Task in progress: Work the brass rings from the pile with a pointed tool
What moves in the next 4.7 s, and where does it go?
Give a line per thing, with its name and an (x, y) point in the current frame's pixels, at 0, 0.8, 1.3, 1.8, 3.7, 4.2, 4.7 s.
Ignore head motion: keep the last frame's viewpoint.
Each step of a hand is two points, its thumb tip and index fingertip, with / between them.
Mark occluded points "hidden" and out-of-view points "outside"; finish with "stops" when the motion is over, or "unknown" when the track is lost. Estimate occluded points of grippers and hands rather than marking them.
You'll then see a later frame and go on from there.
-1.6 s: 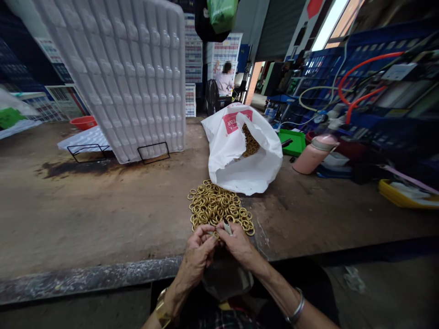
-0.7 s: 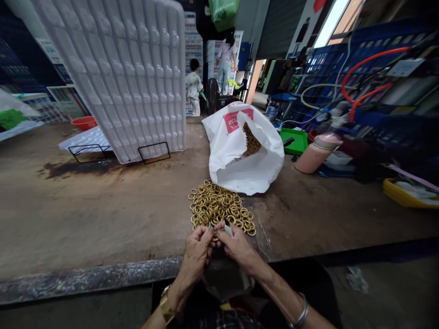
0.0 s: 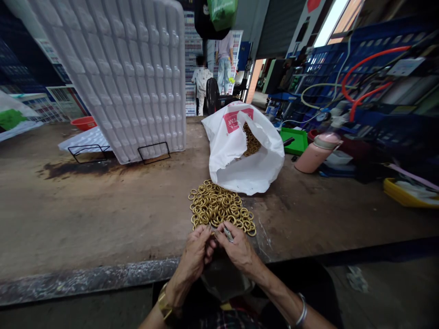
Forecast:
handful of brass rings: (213, 236) (214, 234) (215, 236) (215, 239) hidden hidden (213, 245)
left hand: (212, 227)/(212, 236) (213, 228)/(213, 231) (214, 232)/(214, 233) (217, 234)/(216, 239) unknown

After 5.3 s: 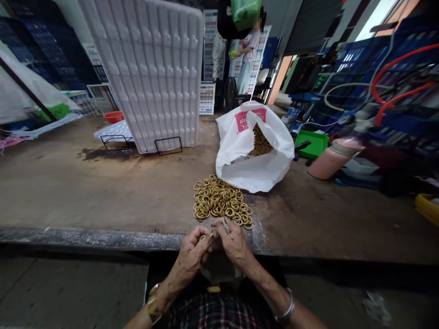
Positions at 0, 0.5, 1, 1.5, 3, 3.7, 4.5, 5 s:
small pointed metal tool: (226, 226) (215, 239) (214, 240) (210, 214) (217, 206) (214, 213) (210, 215) (209, 217)
handful of brass rings: (211, 236) (205, 236) (202, 241) (195, 257) (195, 234) (201, 219) (202, 226) (197, 221)
left hand: (211, 235)/(210, 240) (210, 233)/(207, 239) (208, 238)/(206, 244) (201, 237)/(203, 248) (201, 221)/(198, 218) (198, 213)/(199, 215) (198, 221)/(203, 220) (198, 222)/(203, 223)
right hand: (218, 223)/(212, 228) (219, 243)/(209, 240) (218, 243)/(211, 241) (213, 217)/(207, 212) (211, 203)/(213, 211) (205, 212)/(207, 221) (205, 219)/(207, 224) (200, 215)/(204, 223)

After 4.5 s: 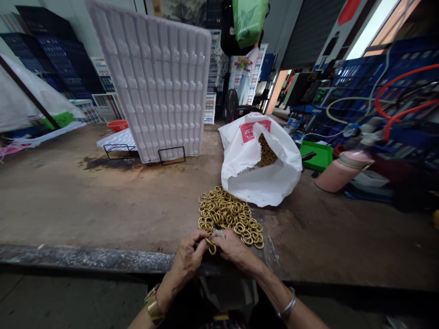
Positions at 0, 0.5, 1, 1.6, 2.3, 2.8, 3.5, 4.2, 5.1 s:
small pointed metal tool: (218, 233) (217, 235) (219, 233) (218, 233) (219, 234) (211, 242) (214, 234) (217, 231) (215, 236)
handful of brass rings: (211, 246) (205, 240) (207, 240) (205, 240) (205, 241) (203, 244) stops
left hand: (206, 240)/(211, 239) (205, 241)/(211, 242) (208, 239)/(210, 246) (211, 239)/(210, 246) (205, 236)/(206, 245) (204, 238)/(204, 247) (201, 242)/(205, 251) (199, 238)/(200, 247) (201, 236)/(201, 237)
right hand: (213, 238)/(216, 244) (208, 233)/(212, 242) (211, 231)/(214, 244) (209, 231)/(213, 241) (213, 232)/(209, 237) (216, 248)/(209, 246) (206, 234)/(210, 246) (207, 235)/(206, 238) (206, 235)/(204, 237)

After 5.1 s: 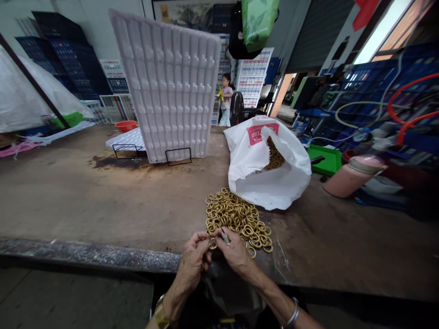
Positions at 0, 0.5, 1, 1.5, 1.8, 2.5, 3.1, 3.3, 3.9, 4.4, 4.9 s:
small pointed metal tool: (224, 238) (221, 242) (222, 242) (223, 243) (225, 242) (230, 238) (218, 244) (224, 239) (255, 249) stops
handful of brass rings: (211, 244) (208, 246) (208, 248) (207, 250) (208, 253) (209, 252) (206, 255) (204, 255) (203, 257) (208, 257) (212, 263)
left hand: (211, 236)/(209, 238) (207, 236)/(206, 240) (209, 238)/(207, 241) (210, 236)/(208, 243) (214, 237)/(211, 242) (216, 236)/(210, 240) (213, 236)/(208, 242) (212, 237)/(206, 241) (209, 242)/(212, 239) (213, 237)/(215, 242) (219, 239)/(216, 247)
right hand: (215, 236)/(213, 238) (210, 240)/(210, 241) (213, 241)/(210, 240) (209, 243)/(211, 242) (213, 239)/(213, 243) (220, 232)/(218, 240) (223, 252)/(214, 248) (227, 243)/(219, 242) (252, 251)/(251, 246) (251, 250)/(249, 243) (250, 251)/(248, 244)

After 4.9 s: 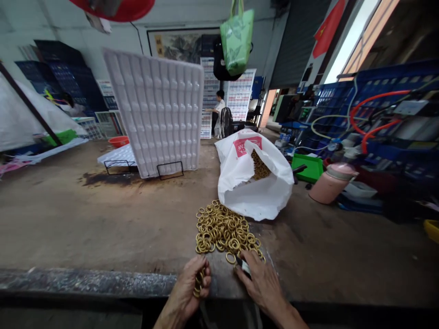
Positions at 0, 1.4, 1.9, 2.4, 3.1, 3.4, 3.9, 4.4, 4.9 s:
small pointed metal tool: (244, 265) hidden hidden hidden (239, 254) (239, 254) (242, 250) (238, 259) (235, 261)
handful of brass rings: (200, 281) hidden hidden hidden (222, 258) (222, 258) (226, 258) (225, 270) (224, 273)

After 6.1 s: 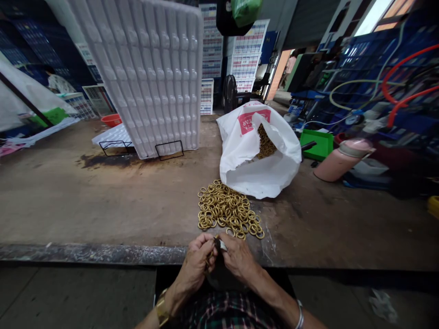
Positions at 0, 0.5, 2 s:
small pointed metal tool: (221, 244) (219, 245) (215, 251)
handful of brass rings: (211, 254) (210, 252) (205, 260)
left hand: (214, 238)/(214, 244) (212, 239)/(212, 248) (209, 249)/(206, 258)

